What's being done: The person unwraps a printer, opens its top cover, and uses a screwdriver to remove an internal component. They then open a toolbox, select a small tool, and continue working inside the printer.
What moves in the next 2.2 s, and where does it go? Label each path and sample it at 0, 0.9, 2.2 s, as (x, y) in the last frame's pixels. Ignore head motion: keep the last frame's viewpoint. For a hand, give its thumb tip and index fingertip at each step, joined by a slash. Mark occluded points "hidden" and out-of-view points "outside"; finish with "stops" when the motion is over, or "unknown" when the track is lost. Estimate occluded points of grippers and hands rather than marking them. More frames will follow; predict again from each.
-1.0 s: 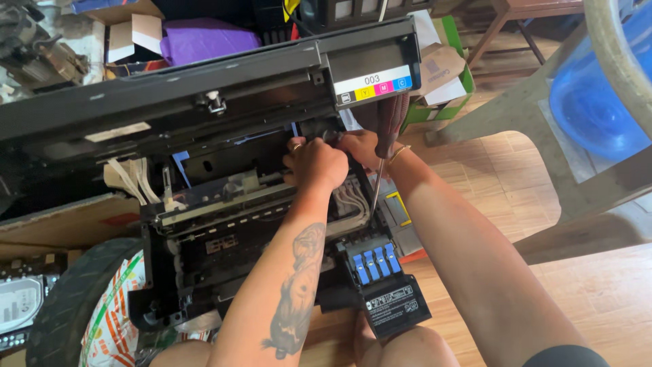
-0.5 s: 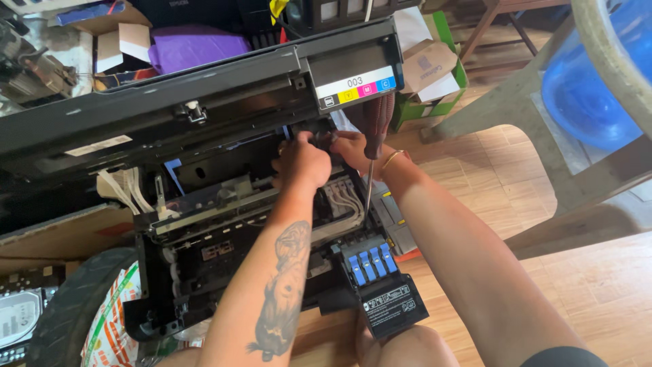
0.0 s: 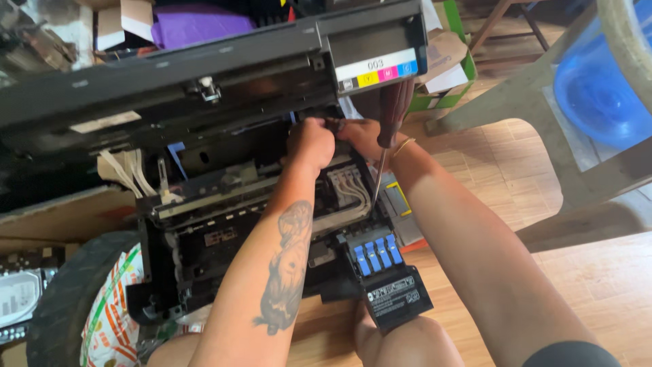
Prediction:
left hand: (329, 127)/(331, 120) (334, 129)/(322, 118) (341, 141)/(338, 133)
right hand: (340, 132)/(330, 137) (382, 130)/(373, 123) (354, 147)/(354, 133)

